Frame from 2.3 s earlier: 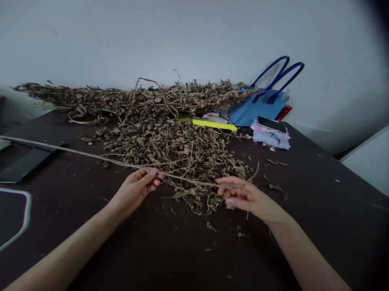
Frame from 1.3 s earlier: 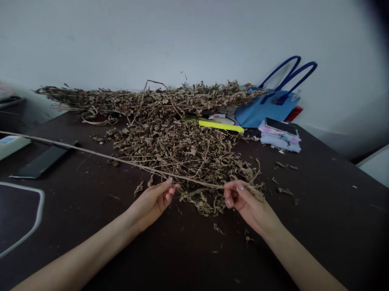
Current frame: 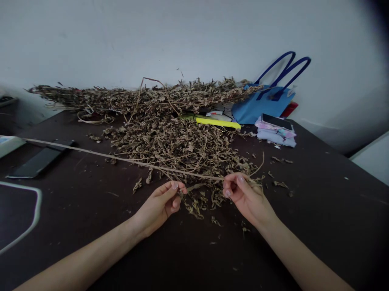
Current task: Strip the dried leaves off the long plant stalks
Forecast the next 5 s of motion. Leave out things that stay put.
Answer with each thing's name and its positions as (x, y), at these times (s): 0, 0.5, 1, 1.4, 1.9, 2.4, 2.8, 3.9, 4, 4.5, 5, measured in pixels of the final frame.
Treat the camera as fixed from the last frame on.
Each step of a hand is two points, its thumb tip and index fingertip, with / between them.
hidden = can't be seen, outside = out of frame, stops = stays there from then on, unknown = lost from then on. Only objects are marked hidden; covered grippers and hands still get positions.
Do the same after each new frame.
long dried plant stalk: (135, 162) (135, 162) (137, 160) (137, 160) (137, 164) (140, 167) (141, 168) (144, 171) (143, 171) (141, 167) (140, 166)
left hand: (181, 187)/(183, 189) (179, 182)/(183, 190) (182, 186)/(187, 184) (171, 176)/(174, 171) (165, 171)/(167, 172) (169, 175)/(170, 178) (170, 178)/(172, 180) (173, 180)/(175, 182) (174, 181)/(176, 183) (171, 176)/(173, 181) (169, 174)/(171, 179)
right hand: (238, 178)/(229, 180) (238, 180)/(228, 183) (239, 179)/(230, 181) (238, 177)/(229, 177) (235, 181)/(228, 179) (221, 177)/(217, 168) (206, 175)/(204, 172) (210, 174)/(206, 176) (211, 174)/(208, 177) (223, 168)/(221, 173) (201, 184)/(197, 186)

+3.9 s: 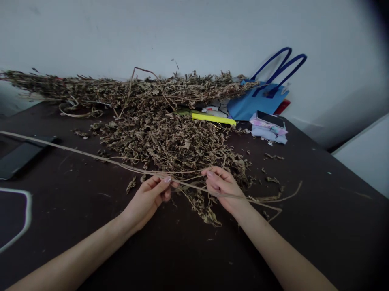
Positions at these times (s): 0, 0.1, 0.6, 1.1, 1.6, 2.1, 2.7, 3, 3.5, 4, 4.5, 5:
long dried plant stalk: (139, 171) (138, 171) (135, 166) (134, 165) (138, 170) (137, 169) (139, 171) (137, 169) (134, 170) (131, 170) stops
left hand: (170, 179)/(172, 181) (171, 180)/(173, 182) (168, 175)/(170, 181) (166, 174)/(168, 179) (173, 181)/(175, 185) (172, 180)/(173, 183) (175, 183)/(176, 188) (173, 182)/(175, 187) (180, 192)/(177, 191) (180, 191)/(176, 191) (181, 192)/(177, 194) (182, 194)/(178, 196)
right hand: (208, 173)/(204, 175) (209, 172)/(206, 175) (221, 166)/(219, 172) (199, 183)/(195, 184) (186, 195)/(184, 204) (187, 191)/(184, 204) (185, 197)/(186, 207) (186, 203)/(184, 206) (186, 203)/(185, 203) (185, 203)/(187, 207) (183, 205)/(186, 210) (185, 201)/(186, 206)

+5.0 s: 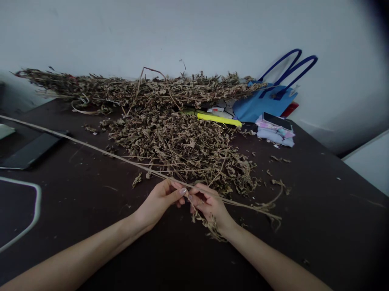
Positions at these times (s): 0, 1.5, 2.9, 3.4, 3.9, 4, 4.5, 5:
long dried plant stalk: (137, 166) (136, 164) (133, 162) stops
left hand: (187, 190)/(183, 192) (188, 192)/(187, 192) (186, 189)/(184, 190) (185, 186)/(182, 187) (184, 185)/(181, 186) (183, 184)/(180, 185) (189, 190)/(184, 197) (183, 183)/(187, 185)
right hand: (190, 197)/(190, 202) (192, 196)/(192, 205) (196, 190)/(191, 198) (194, 195)/(196, 202) (198, 190)/(196, 203) (195, 197)/(197, 206) (193, 203)/(196, 208) (194, 202)/(196, 206)

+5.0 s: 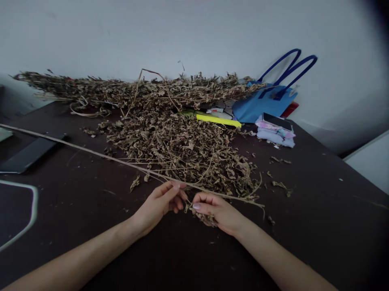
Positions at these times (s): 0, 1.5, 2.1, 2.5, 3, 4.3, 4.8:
left hand: (181, 186)/(185, 189) (190, 201)/(186, 211) (191, 200)/(187, 199) (186, 192)/(183, 202) (188, 193)/(184, 206) (180, 183)/(177, 192) (181, 185)/(178, 198)
right hand: (193, 206)/(195, 211) (194, 204)/(197, 209) (194, 204)/(196, 209) (191, 201)/(192, 208) (190, 202)/(191, 209) (200, 196)/(191, 200) (199, 193)/(199, 196)

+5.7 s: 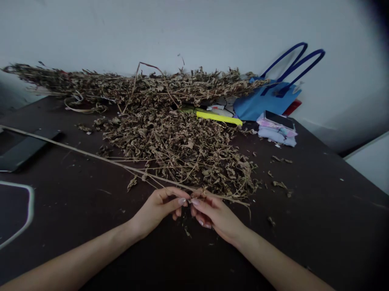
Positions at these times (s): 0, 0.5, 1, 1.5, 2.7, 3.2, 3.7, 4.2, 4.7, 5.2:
left hand: (186, 201)/(188, 199) (183, 192)/(181, 202) (185, 197)/(182, 202) (183, 198)/(185, 188) (179, 188)/(174, 202) (188, 206)/(187, 201) (190, 208)/(181, 209) (186, 204)/(179, 208) (180, 188)/(178, 197) (181, 188)/(178, 198)
right hand: (193, 201)/(192, 204) (194, 200)/(197, 208) (194, 199)/(198, 207) (194, 199)/(197, 207) (201, 192)/(206, 202) (194, 201)/(198, 209) (195, 201)/(199, 211) (197, 196)/(202, 208) (199, 193)/(198, 203) (201, 192)/(203, 202)

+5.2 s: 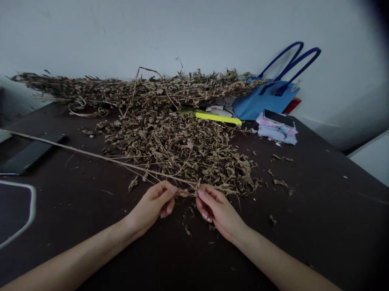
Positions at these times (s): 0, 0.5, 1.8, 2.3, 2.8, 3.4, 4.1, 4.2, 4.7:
left hand: (180, 186)/(178, 197) (181, 190)/(179, 196) (175, 185)/(171, 197) (174, 185)/(173, 194) (174, 183)/(183, 183) (172, 184)/(177, 193) (183, 198)/(186, 193) (182, 198)/(183, 197) (179, 193)/(183, 202)
right hand: (199, 190)/(202, 200) (194, 199)/(193, 195) (192, 198)/(194, 202) (193, 199)/(196, 204) (190, 207)/(192, 211) (189, 216)/(193, 221) (192, 202)/(193, 206) (191, 203)/(192, 206) (189, 218)/(190, 223)

